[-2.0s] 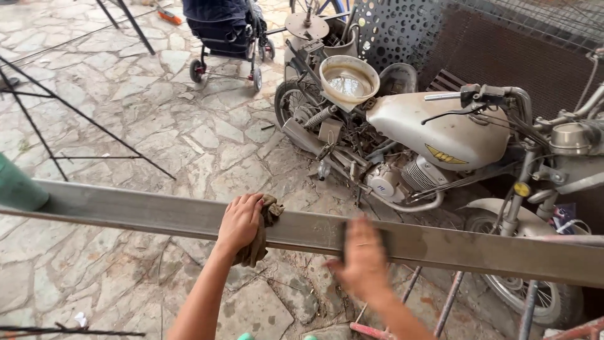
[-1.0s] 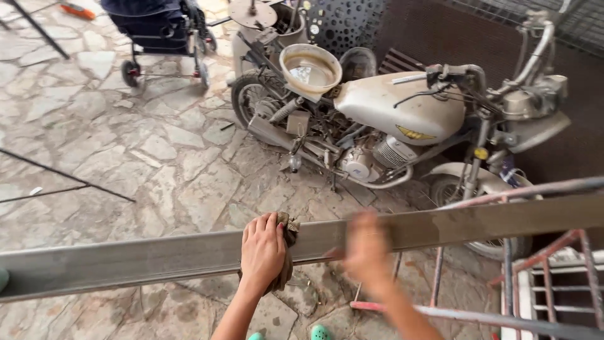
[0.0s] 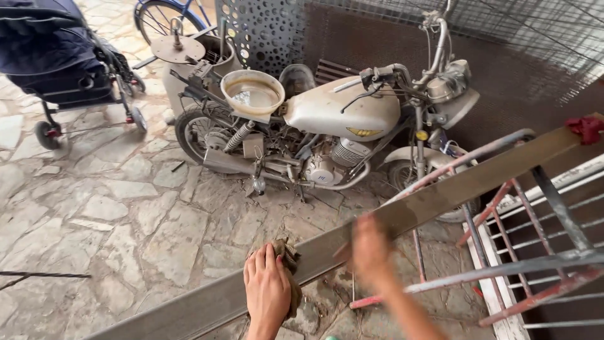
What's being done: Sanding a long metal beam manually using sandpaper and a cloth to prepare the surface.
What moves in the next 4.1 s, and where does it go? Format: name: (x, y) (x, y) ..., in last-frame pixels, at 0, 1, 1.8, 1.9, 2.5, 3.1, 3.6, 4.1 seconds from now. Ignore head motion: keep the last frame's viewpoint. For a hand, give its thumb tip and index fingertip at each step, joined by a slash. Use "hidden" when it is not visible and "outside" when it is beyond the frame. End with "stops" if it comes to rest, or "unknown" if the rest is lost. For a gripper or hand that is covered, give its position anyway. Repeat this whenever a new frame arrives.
dark sandpaper sheet: (366, 238) (349, 240) (343, 251) (376, 225) (337, 263) (393, 208) (376, 227) (461, 229)
olive-brown cloth: (285, 272) (288, 272) (286, 273) (288, 274) (287, 275) (284, 275) (287, 276) (377, 230)
left hand: (279, 260)/(271, 244) (280, 260)/(270, 246) (281, 259)/(270, 244) (282, 259)/(270, 244) (277, 259)/(267, 245) (275, 259)/(263, 246) (283, 260)/(258, 247) (384, 219)/(381, 221)
right hand: (345, 246)/(365, 214) (317, 262)/(335, 216) (338, 263)/(338, 219) (344, 238)/(359, 202) (321, 290)/(326, 234) (360, 220)/(378, 186) (373, 247)/(360, 205) (446, 240)/(461, 202)

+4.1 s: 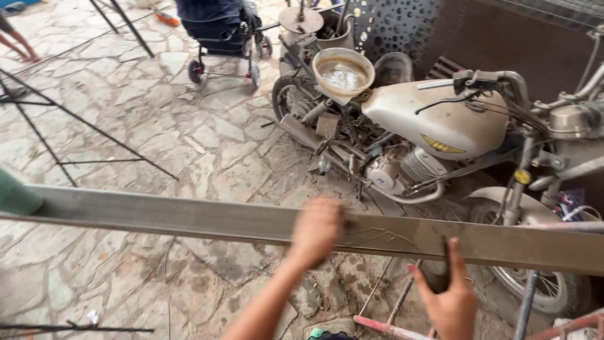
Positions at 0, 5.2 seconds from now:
dark sandpaper sheet: (436, 271) (379, 241)
olive-brown cloth: (340, 225) (235, 218)
left hand: (351, 218)/(350, 219) (175, 291)/(182, 273)
right hand: (412, 274)/(454, 241) (393, 222)/(387, 203)

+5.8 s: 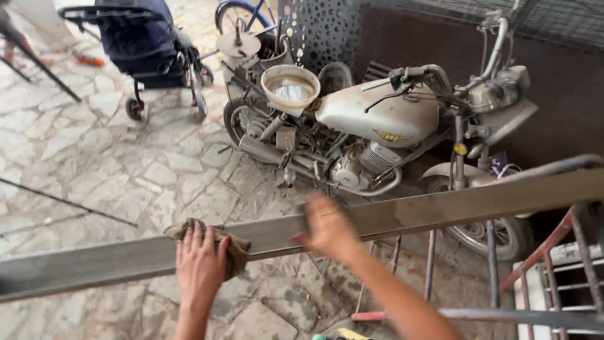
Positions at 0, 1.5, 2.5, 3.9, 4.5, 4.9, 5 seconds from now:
dark sandpaper sheet: (323, 220) (388, 216) (328, 217) (343, 214) (325, 235) (318, 231) (341, 222)
olive-brown cloth: (223, 249) (236, 261) (231, 261) (233, 263) (230, 264) (228, 261) (225, 266)
right hand: (292, 241)/(307, 203) (349, 210)/(376, 192) (286, 238)/(318, 198) (298, 228)/(327, 196) (290, 253)/(313, 222) (287, 262)/(299, 218) (309, 250)/(324, 208)

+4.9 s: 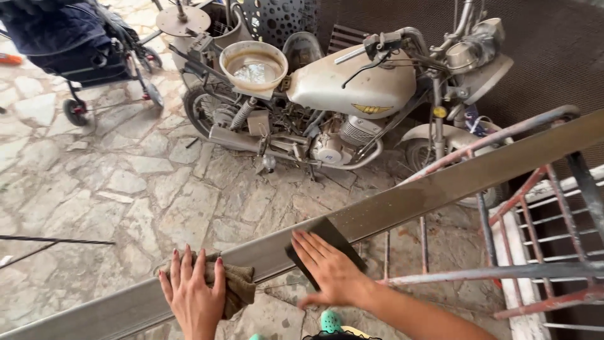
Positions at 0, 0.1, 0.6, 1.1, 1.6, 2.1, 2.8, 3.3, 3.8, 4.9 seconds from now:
dark sandpaper sheet: (326, 251) (348, 236) (354, 236) (345, 239) (314, 263) (318, 260) (333, 225) (314, 258) (339, 252) (338, 246)
right hand: (300, 298)/(300, 237) (320, 277)/(326, 221) (313, 273)/(320, 214) (308, 285)/(323, 226) (284, 310)/(292, 240) (289, 288)/(303, 233) (297, 252)/(315, 205) (280, 283)/(297, 230) (301, 282)/(320, 225) (310, 289)/(313, 226)

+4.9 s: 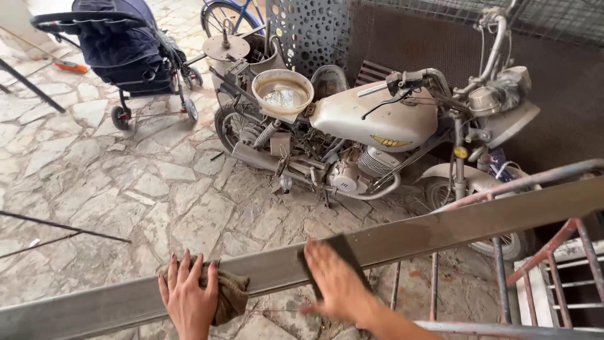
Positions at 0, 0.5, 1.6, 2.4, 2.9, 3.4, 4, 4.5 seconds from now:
dark sandpaper sheet: (333, 265) (355, 266) (356, 270) (338, 273) (371, 253) (350, 245) (322, 277) (361, 257)
right hand: (299, 304)/(312, 242) (318, 307)/(326, 247) (324, 297)/(342, 243) (302, 294)/(329, 240) (322, 261)/(358, 224) (301, 259)/(339, 218) (285, 306)/(307, 247) (319, 286)/(337, 231)

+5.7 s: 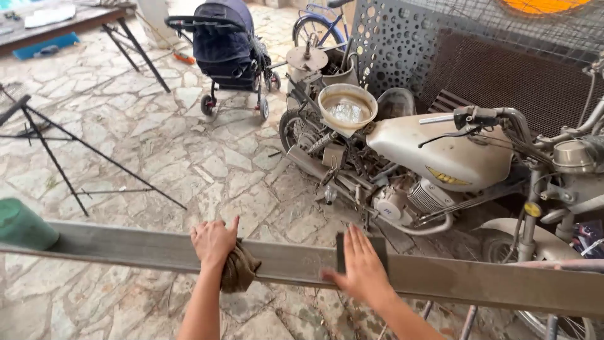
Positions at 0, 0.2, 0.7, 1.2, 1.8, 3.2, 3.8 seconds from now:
dark sandpaper sheet: (361, 256) (340, 276) (365, 263) (333, 256) (363, 261) (342, 286) (340, 254)
right hand: (314, 275)/(341, 231) (300, 300)/(325, 245) (319, 283)/(344, 235) (298, 281)/(318, 234) (321, 282)/(344, 237) (307, 311)/(325, 257) (302, 279)/(332, 232)

